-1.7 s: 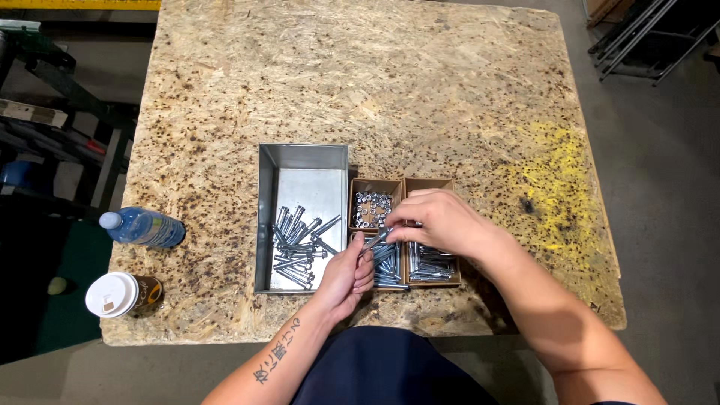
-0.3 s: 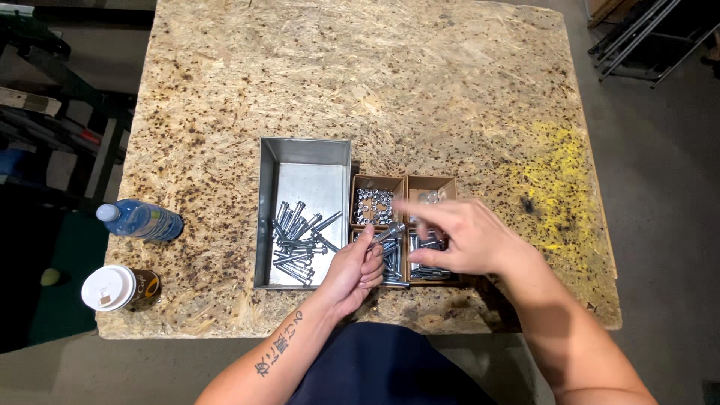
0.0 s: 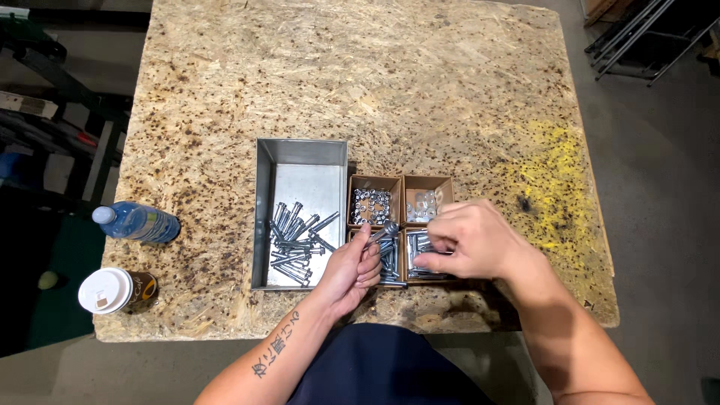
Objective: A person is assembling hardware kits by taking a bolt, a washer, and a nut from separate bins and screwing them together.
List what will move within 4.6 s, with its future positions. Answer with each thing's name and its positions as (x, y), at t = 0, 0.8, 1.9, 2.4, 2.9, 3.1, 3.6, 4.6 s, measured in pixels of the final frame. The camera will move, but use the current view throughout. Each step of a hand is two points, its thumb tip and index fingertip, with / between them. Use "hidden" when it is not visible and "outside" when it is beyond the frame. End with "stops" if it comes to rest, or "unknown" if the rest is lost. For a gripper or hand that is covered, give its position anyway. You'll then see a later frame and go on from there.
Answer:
steel bolt: hidden hidden hidden hidden (392, 242) (390, 241) (388, 256) (368, 237)
metal sleeve: hidden hidden hidden (442, 261) (436, 247) (435, 243) hidden hidden
left hand: (366, 223)/(372, 252) (363, 223)/(368, 251) (372, 268)/(360, 258) (370, 271)/(358, 266) (372, 238)/(377, 249) (371, 236)/(376, 248) (393, 251)/(408, 267) (353, 232)/(363, 236)
right hand: (413, 267)/(420, 237) (404, 261)/(422, 246) (427, 271)/(430, 265) (434, 277)/(439, 269) (426, 251)/(420, 240) (425, 249)/(419, 236) (383, 276)/(378, 245) (411, 209)/(414, 209)

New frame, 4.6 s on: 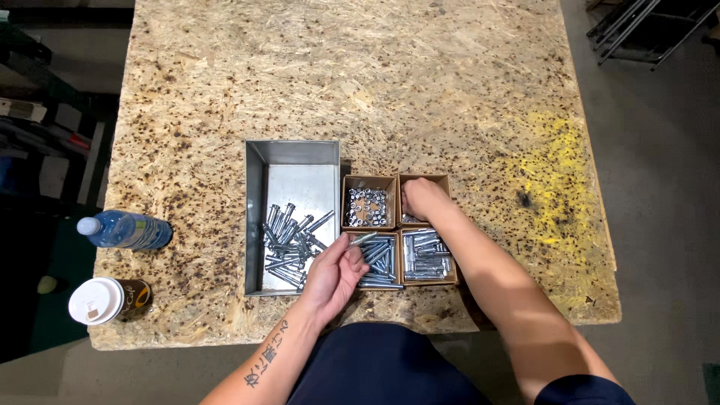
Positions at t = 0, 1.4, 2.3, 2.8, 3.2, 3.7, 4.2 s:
steel bolt: (361, 240) (363, 228) (356, 231) (334, 230) (324, 235) (332, 238) (334, 238)
left hand: (345, 235)/(355, 239) (346, 225)/(361, 240) (341, 227)/(357, 243) (322, 227)/(333, 246) (311, 233)/(324, 250) (317, 234)/(331, 252) (319, 234)/(333, 251)
right hand: (407, 207)/(410, 207) (395, 216)/(395, 217) (373, 235)/(375, 224) (373, 197)/(374, 203) (367, 204)/(369, 207) (354, 217)/(361, 216) (356, 217)/(360, 220)

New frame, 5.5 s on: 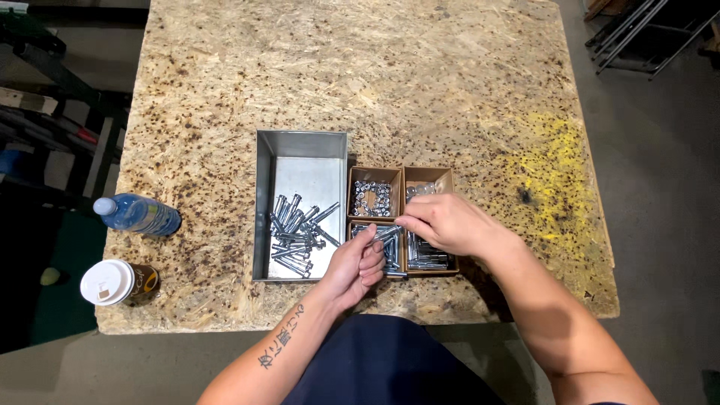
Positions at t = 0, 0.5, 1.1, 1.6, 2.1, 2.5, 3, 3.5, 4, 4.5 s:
steel bolt: (385, 234) (392, 232) (385, 237) (404, 241) (396, 231) (391, 226) hidden hidden hidden hidden
steel bolt: hidden hidden hidden hidden hidden hidden hidden hidden (373, 249) (382, 234)
metal sleeve: hidden hidden hidden hidden hidden hidden hidden hidden (450, 236) (426, 234)
left hand: (374, 224)/(377, 250) (376, 224)/(380, 249) (372, 228)/(371, 256) (390, 226)/(392, 258) (381, 221)/(382, 253) (376, 215)/(377, 246) (304, 228)/(297, 230) (369, 265)/(356, 252) (366, 246)/(363, 246) (358, 232)/(362, 228)
right hand: (401, 221)/(412, 229) (412, 226)/(403, 222) (399, 238)/(404, 232) (416, 237)/(438, 244) (430, 264)/(431, 225) (420, 267)/(439, 233) (438, 259)/(439, 247) (449, 253)/(449, 243) (442, 241)/(439, 231) (442, 234)/(436, 226)

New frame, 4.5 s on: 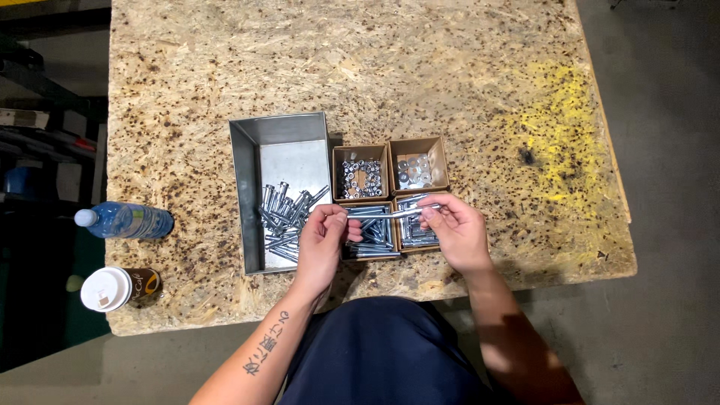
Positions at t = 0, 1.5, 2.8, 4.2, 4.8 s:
steel bolt: (366, 216) (358, 204) (322, 215) (357, 212) (360, 206)
left hand: (340, 216)/(345, 212) (344, 209)/(347, 213) (313, 213)/(326, 222) (346, 204)/(361, 220) (345, 201)/(361, 220)
right hand: (426, 210)/(419, 202) (400, 176)/(403, 174) (363, 174)/(367, 176) (367, 206)/(372, 198) (376, 241)/(366, 173)

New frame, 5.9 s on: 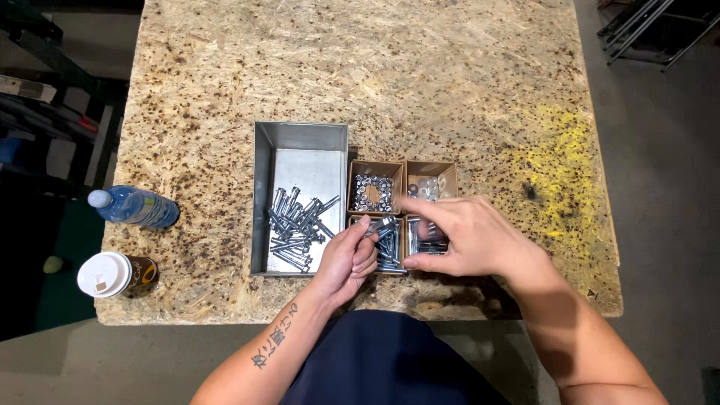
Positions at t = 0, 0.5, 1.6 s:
steel bolt: (379, 225) (360, 215) hidden
left hand: (367, 217)/(381, 237) (342, 211)/(357, 229) (357, 265)/(352, 259)
right hand: (405, 265)/(426, 242) (422, 242)/(432, 237) (456, 243)/(456, 234)

